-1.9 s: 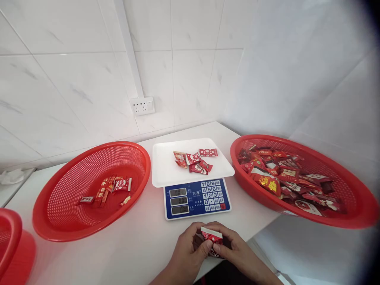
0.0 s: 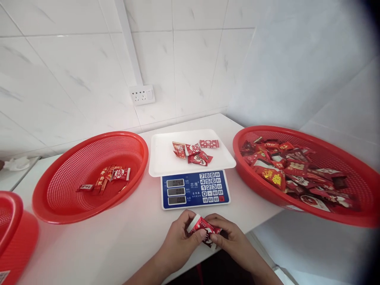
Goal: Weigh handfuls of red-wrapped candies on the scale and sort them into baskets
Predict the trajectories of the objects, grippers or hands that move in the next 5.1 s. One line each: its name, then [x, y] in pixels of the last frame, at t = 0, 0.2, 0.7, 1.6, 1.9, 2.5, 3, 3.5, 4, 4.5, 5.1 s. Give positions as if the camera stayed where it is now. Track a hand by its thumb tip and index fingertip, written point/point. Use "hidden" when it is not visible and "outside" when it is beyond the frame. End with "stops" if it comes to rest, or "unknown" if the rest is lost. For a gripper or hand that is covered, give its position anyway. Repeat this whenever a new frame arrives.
red candy packet with white ends: [203, 229] [203, 231] [205, 237] [207, 239] [207, 240] [208, 240] [209, 240] [209, 239] [205, 225] [194, 206] [184, 168]
left hand: [207, 229]/[201, 227] [208, 233]/[205, 234] [209, 236]/[204, 232] [208, 233]/[205, 238] [209, 234]/[206, 237] [213, 238]/[212, 249] [216, 245]/[207, 251] [214, 240]/[209, 247] [203, 223]/[204, 236] [199, 217]/[197, 222] [203, 190]/[204, 199]
right hand: [209, 233]/[200, 230] [209, 234]/[201, 236] [209, 233]/[202, 238] [211, 235]/[205, 242] [211, 235]/[206, 240] [219, 239]/[208, 239] [214, 235]/[208, 243] [224, 233]/[210, 236] [220, 220]/[212, 220] [221, 222]/[211, 220] [223, 224]/[214, 223]

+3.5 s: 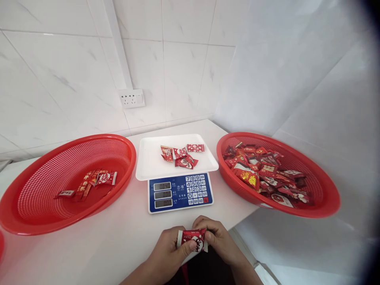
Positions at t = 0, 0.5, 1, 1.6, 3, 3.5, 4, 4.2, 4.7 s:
red candy packet with white ends: [192, 240] [189, 227] [179, 209] [171, 172] stops
green foil candy: hidden hidden [200, 229] [203, 232] [198, 231] [201, 233] [205, 238] [204, 241] [199, 232]
red plastic basket: outside outside outside outside outside outside outside [23, 217] [58, 187]
left hand: [196, 240]/[193, 248] [187, 225]/[188, 237] [182, 218]/[181, 224] [187, 193]/[188, 201] [184, 221]/[186, 213] unknown
right hand: [205, 233]/[194, 237] [203, 221]/[195, 222] [203, 222]/[195, 222] [205, 225]/[198, 224] [196, 223]/[189, 219] [199, 226]/[190, 224] [201, 235]/[192, 234] [200, 236]/[192, 236] [197, 225]/[190, 223]

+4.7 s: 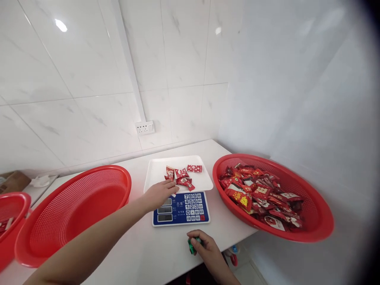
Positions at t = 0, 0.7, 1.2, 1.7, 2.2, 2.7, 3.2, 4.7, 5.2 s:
red candy packet with white ends: [172, 190] [93, 213] stops
green foil candy: [192, 245] [189, 243] [190, 244] [191, 244] [192, 245] [193, 244] [192, 242] [262, 195] [264, 214]
orange-red candy packet: [169, 173] [169, 173] [173, 175] [141, 187] [106, 200] stops
pair of red and white candy packets: [183, 178] [183, 178] [183, 178] [183, 178] [186, 181] [151, 168] hidden hidden hidden
left hand: [167, 194]/[179, 189] [137, 198]/[137, 180] [171, 178]/[177, 172] [124, 173]/[128, 168] [187, 189]/[190, 179] [152, 168]/[153, 170] [180, 172]/[181, 166] unknown
right hand: [190, 237]/[186, 237] [190, 234]/[186, 234] [191, 235]/[187, 234] [191, 235]/[186, 235] [192, 236]/[188, 235] [192, 236]/[187, 235] [191, 235]/[187, 234] [252, 201]/[250, 181] [261, 179]/[260, 167]

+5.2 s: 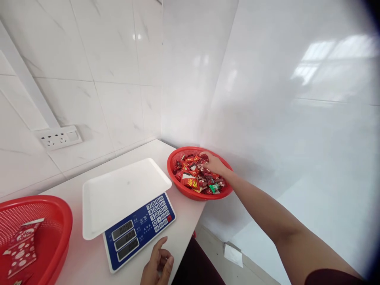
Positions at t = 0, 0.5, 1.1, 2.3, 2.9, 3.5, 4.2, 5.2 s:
pair of small red candies: [205, 158] [166, 154] [131, 176] [126, 179] stops
left hand: [170, 253]/[166, 239] [171, 256]/[169, 239] [173, 261]/[171, 240] [174, 257]/[175, 250] [174, 258]/[176, 254] [173, 261]/[177, 255] [174, 258]/[177, 255] [174, 258]/[176, 255]
right hand: [202, 164]/[199, 155] [162, 162]/[162, 152] [123, 163]/[127, 165] [189, 172]/[184, 165] [190, 171]/[188, 162] [142, 168]/[144, 164] [190, 171]/[182, 165] [203, 163]/[202, 160]

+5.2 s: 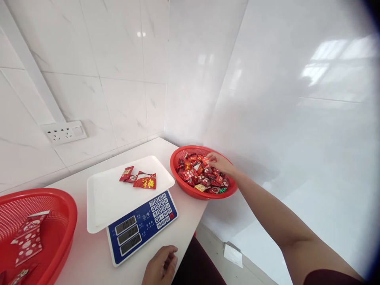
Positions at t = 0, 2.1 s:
small bright red candy: [206, 160] [115, 191]
right hand: [206, 162]/[205, 159] [199, 183]/[199, 174]

